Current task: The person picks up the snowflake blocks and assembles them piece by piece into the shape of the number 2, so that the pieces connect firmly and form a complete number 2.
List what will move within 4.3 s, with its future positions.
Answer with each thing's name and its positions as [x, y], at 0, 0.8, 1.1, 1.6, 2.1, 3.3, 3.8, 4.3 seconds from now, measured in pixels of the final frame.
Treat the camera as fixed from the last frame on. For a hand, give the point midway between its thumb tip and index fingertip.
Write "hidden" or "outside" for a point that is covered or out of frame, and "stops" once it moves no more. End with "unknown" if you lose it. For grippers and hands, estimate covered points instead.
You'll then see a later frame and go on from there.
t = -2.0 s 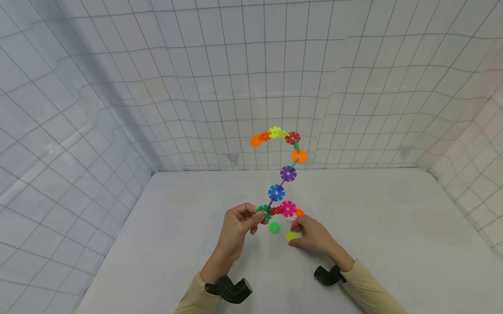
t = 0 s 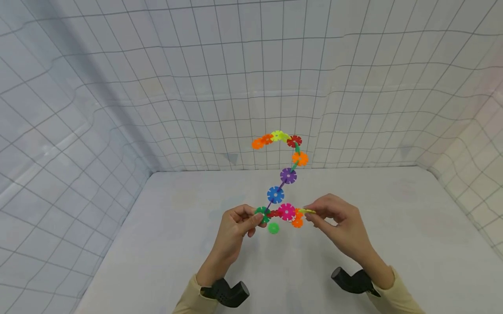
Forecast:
multicolored snowflake block assembly: [288, 175] [296, 181] [298, 184] [296, 183] [297, 184] [293, 178] [293, 176] [290, 183]
yellow snowflake block: [307, 211] [304, 217] [303, 219] [303, 221] [302, 219] [299, 216] [302, 214] [294, 218]
left hand: [254, 217] [258, 221] [258, 222] [258, 222] [258, 223] [257, 219] [261, 218] [277, 224]
right hand: [299, 216] [301, 224] [301, 226] [300, 227] [300, 226] [297, 220] [299, 219] [292, 224]

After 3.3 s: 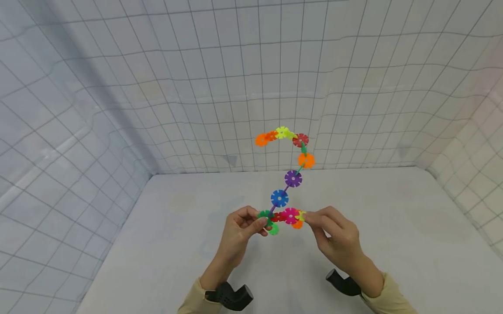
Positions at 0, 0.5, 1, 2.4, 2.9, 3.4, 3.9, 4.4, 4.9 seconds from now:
multicolored snowflake block assembly: [293, 179] [293, 177] [291, 185] [270, 179] [270, 178] [269, 178] [273, 180] [278, 184] [281, 185]
yellow snowflake block: [301, 216] [303, 214] [295, 219] [278, 210] [278, 210] [277, 210] [279, 213] [283, 217] [285, 219]
light green snowflake block: [273, 229] [273, 229] [273, 229] [273, 229] [282, 238] [286, 234] [303, 216] [305, 217] [304, 220]
left hand: [258, 220] [261, 219] [278, 225] [261, 215] [261, 214] [259, 214] [262, 216] [266, 220] [267, 221]
right hand: [298, 221] [300, 220] [293, 225] [260, 233] [272, 239] [277, 234] [295, 214] stops

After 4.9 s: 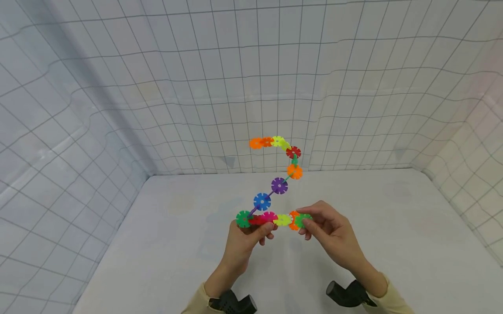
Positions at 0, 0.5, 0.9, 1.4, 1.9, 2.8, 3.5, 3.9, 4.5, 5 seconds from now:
right hand: [294, 218] [292, 221] [294, 222] [296, 221] [293, 227] [296, 228] [299, 222] [293, 222] [292, 224] [297, 224]

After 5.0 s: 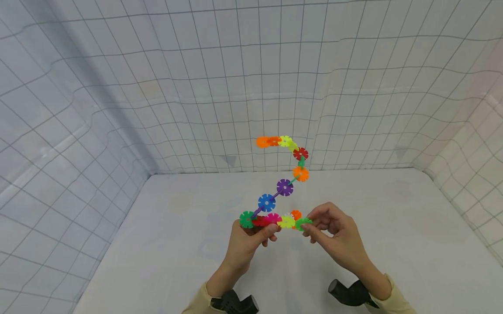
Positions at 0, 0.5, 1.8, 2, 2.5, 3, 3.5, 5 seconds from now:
multicolored snowflake block assembly: [284, 188] [287, 189] [289, 197] [291, 198] [286, 192] [282, 192] [280, 191] [263, 180]
yellow snowflake block: [286, 222] [288, 224] [289, 230] [290, 230] [291, 225] [289, 225] [283, 224] [263, 211]
light green snowflake block: [303, 223] [303, 224] [300, 229] [300, 229] [303, 221] [298, 224] [293, 224] [276, 212]
left hand: [268, 223] [270, 226] [275, 232] [275, 233] [275, 227] [279, 225] [275, 221] [257, 210]
right hand: [298, 223] [296, 225] [296, 232] [296, 233] [295, 223] [294, 226] [287, 226] [283, 215]

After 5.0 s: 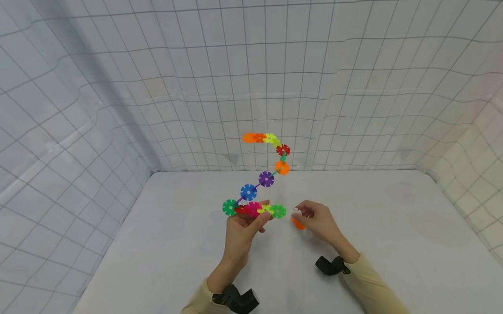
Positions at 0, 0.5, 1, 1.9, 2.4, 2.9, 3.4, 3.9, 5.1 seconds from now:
multicolored snowflake block assembly: [266, 179] [267, 179] [271, 180] [276, 184] stops
yellow snowflake block: [266, 209] [266, 209] [270, 213] [273, 216] stops
light green snowflake block: [278, 211] [280, 212] [283, 215] [286, 219] stops
white snowflake block: [297, 214] [305, 216] [304, 222] [304, 218] [302, 216] [303, 219] stops
left hand: [260, 209] [261, 210] [265, 213] [267, 214] stops
right hand: [285, 214] [296, 214] [294, 218] [296, 218] [299, 222] [297, 226] [297, 228] [296, 233] [296, 225]

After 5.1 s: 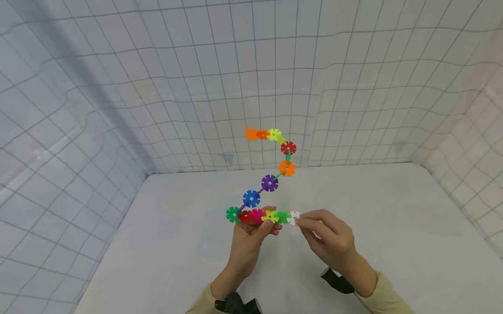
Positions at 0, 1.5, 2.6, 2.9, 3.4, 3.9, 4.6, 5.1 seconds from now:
multicolored snowflake block assembly: [270, 183] [252, 192] [247, 188] [246, 188] [247, 188] [251, 189] [255, 191] [258, 192]
yellow snowflake block: [270, 216] [261, 220] [256, 220] [254, 218] [255, 218] [257, 221] [261, 223] [263, 224]
light green snowflake block: [282, 217] [272, 216] [269, 215] [267, 214] [267, 214] [270, 217] [273, 220] [275, 222]
white snowflake block: [294, 218] [285, 216] [282, 214] [280, 213] [280, 213] [283, 217] [287, 221] [288, 223]
orange snowflake block: [292, 217] [292, 217] [293, 220] [295, 215] [301, 217] [303, 220] [303, 223] [302, 225]
right hand: [290, 223] [289, 212] [288, 219] [293, 210] [293, 215] [297, 218] [294, 220] [295, 223]

